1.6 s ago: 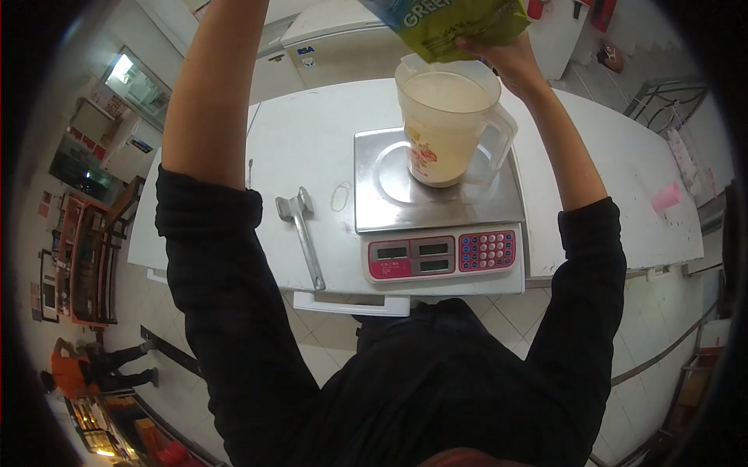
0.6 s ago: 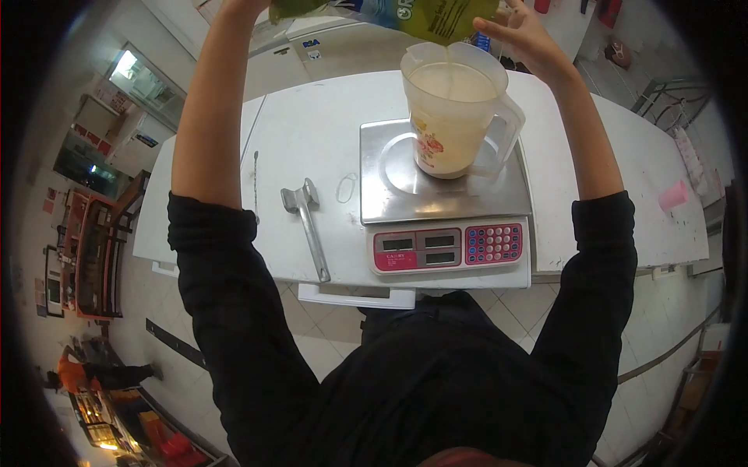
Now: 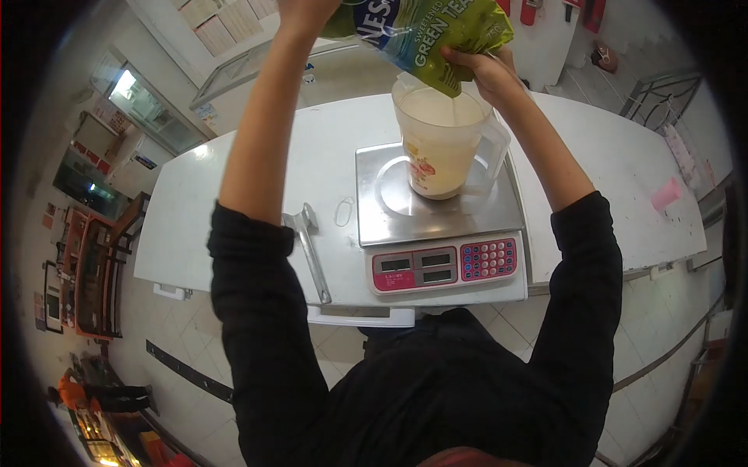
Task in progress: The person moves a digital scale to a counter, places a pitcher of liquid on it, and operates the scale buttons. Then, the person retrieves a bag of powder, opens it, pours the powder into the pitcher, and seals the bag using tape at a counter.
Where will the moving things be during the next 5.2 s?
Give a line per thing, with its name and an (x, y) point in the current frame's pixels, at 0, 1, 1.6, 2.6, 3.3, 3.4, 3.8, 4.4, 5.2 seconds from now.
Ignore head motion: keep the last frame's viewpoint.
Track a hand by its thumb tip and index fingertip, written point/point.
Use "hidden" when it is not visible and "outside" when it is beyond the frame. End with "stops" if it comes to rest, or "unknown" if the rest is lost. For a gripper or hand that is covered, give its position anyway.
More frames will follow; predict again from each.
green Nestea powder bag: (418, 35) (444, 43) (370, 59) (410, 48) (360, 49) (361, 47) (418, 37) (366, 55) (273, 84)
left hand: outside outside (323, 42)/(348, 34) (343, 10)/(363, 3) (323, 62)/(343, 57) (320, 53)/(336, 48) (371, 12)/(372, 3) (340, 66)/(358, 59) (276, 119)/(286, 113)
right hand: (441, 51)/(448, 34) (444, 61)/(449, 44) (470, 60)/(477, 31) (497, 47)/(488, 45) (499, 49)/(490, 43) (502, 47)/(492, 42) (500, 54)/(489, 50) (505, 45)/(492, 44) (369, 252)/(371, 152)

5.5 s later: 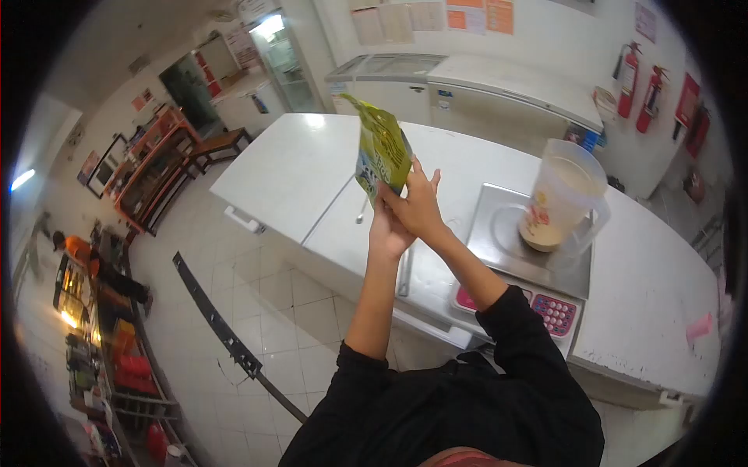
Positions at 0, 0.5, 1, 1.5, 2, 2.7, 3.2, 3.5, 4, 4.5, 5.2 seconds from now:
green Nestea powder bag: (381, 149) (272, 261) (268, 297) (267, 309) (262, 319) (238, 291) (266, 285) (328, 272) (331, 257) (238, 369) (174, 445)
left hand: (377, 185)/(405, 173) (243, 250)/(226, 230) (234, 279)/(237, 270) (271, 327)/(263, 310) (274, 333)/(260, 328) (247, 304)/(247, 303) (274, 293)/(279, 285) (328, 288)/(328, 280) (330, 259)/(345, 260) (234, 377)/(237, 378) (181, 453)/(182, 454)
right hand: (381, 189)/(393, 168) (293, 258)/(290, 255) (294, 302)/(290, 294) (286, 296)/(277, 298) (273, 322)/(287, 329) (248, 303)/(236, 280) (277, 301)/(263, 273) (324, 290)/(329, 270) (334, 279)/(335, 243) (234, 381)/(237, 379) (180, 452)/(181, 450)

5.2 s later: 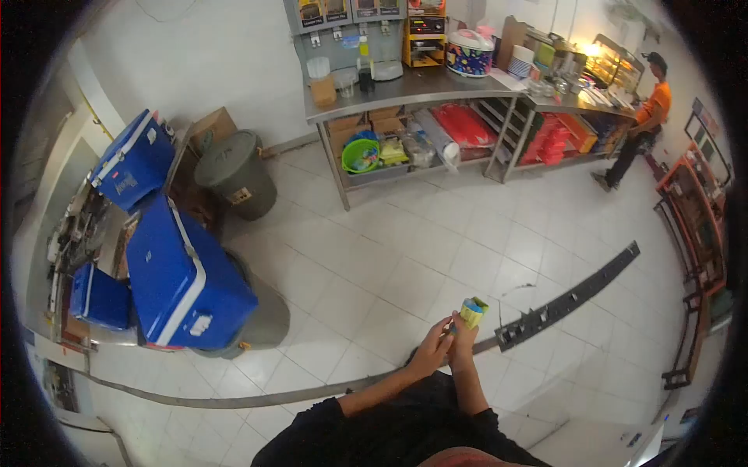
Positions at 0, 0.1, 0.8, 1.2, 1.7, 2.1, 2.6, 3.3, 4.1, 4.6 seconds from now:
green Nestea powder bag: (470, 314) (455, 274) (377, 149) (376, 152) (374, 155) (440, 136) (528, 122) (614, 122) (648, 140) (676, 167)
left hand: (451, 338)/(449, 318) (449, 301)/(439, 278) (381, 160)/(380, 159) (353, 166)/(349, 166) (373, 151)/(376, 158) (430, 137)/(432, 136) (522, 114)/(522, 117) (611, 114)/(613, 112) (646, 141)/(646, 141) (674, 163)/(674, 164)
right hand: (454, 311)/(457, 313) (442, 278)/(445, 281) (374, 146)/(383, 146) (404, 188)/(406, 192) (401, 170)/(402, 175) (435, 132)/(436, 136) (528, 123)/(531, 121) (618, 123)/(616, 122) (647, 135)/(649, 136) (675, 166)/(676, 168)

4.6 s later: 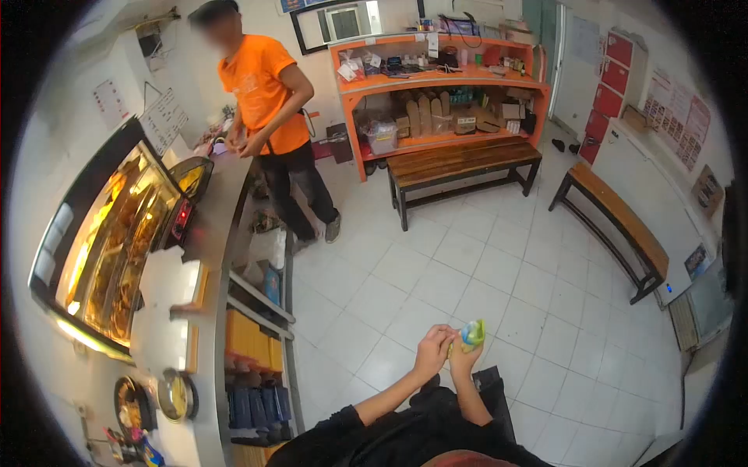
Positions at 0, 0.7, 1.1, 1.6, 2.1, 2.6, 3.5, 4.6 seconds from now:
green Nestea powder bag: (470, 336) (404, 147) (349, 121) (288, 130) (238, 145) (233, 142) (252, 124) (218, 132)
left hand: (453, 338)/(454, 335) (401, 158)/(396, 154) (350, 123)/(351, 127) (287, 125)/(289, 131) (225, 143)/(226, 148) (243, 145)/(245, 145) (228, 139)/(229, 142) (239, 118)/(237, 119)
right hand: (460, 336)/(470, 329) (398, 150)/(406, 147) (351, 121)/(355, 114) (288, 126)/(288, 125) (242, 142)/(238, 142) (234, 140)/(235, 143) (253, 121)/(254, 125) (219, 131)/(215, 131)

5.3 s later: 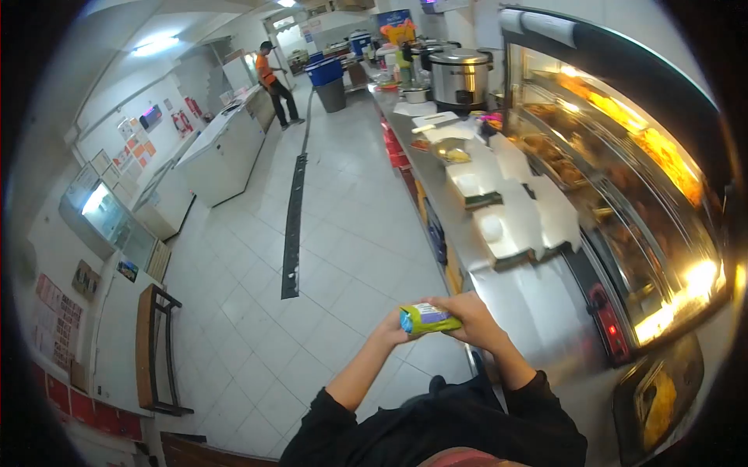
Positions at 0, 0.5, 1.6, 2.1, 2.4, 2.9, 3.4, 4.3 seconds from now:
green Nestea powder bag: (429, 318) (338, 188) (337, 109) (344, 87) (335, 86) (345, 84) (366, 70) (348, 73)
left hand: (422, 303)/(431, 299) (346, 191)/(348, 189) (320, 113)/(323, 115) (339, 88)/(341, 89) (330, 85)/(330, 86) (347, 74)/(350, 75) (369, 68)/(372, 68) (347, 73)/(348, 75)
right hand: (440, 330)/(433, 299) (351, 194)/(347, 177) (337, 108)/(337, 109) (345, 86)/(347, 87) (337, 85)/(337, 88) (345, 83)/(346, 84) (365, 69)/(369, 68) (350, 73)/(350, 72)

